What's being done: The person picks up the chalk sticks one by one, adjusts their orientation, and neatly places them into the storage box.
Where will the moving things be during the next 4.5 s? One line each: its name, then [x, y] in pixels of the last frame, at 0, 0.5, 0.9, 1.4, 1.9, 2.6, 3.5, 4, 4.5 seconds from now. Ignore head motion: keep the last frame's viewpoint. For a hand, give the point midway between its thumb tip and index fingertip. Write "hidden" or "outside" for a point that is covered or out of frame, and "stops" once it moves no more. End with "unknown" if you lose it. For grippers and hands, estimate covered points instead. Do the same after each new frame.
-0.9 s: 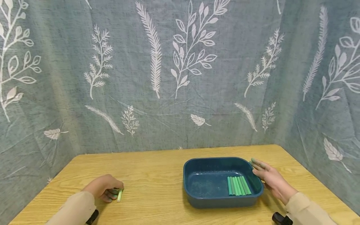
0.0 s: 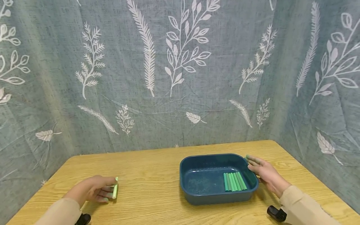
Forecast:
light green chalk stick: [115, 188] [129, 182] [139, 179] [148, 175] [160, 170] [186, 163] [214, 156] [221, 172] [223, 183]
left hand: [112, 182] [123, 177] [133, 174] [142, 169] [154, 165] [178, 156] [205, 150] [213, 165] [214, 176]

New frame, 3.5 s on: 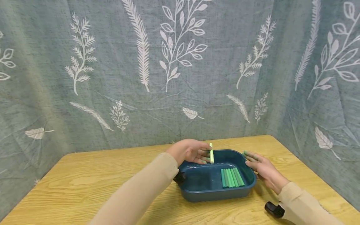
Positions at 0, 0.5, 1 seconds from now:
light green chalk stick: [212, 153] [218, 169] [220, 180]
left hand: [202, 147] [210, 162] [211, 173]

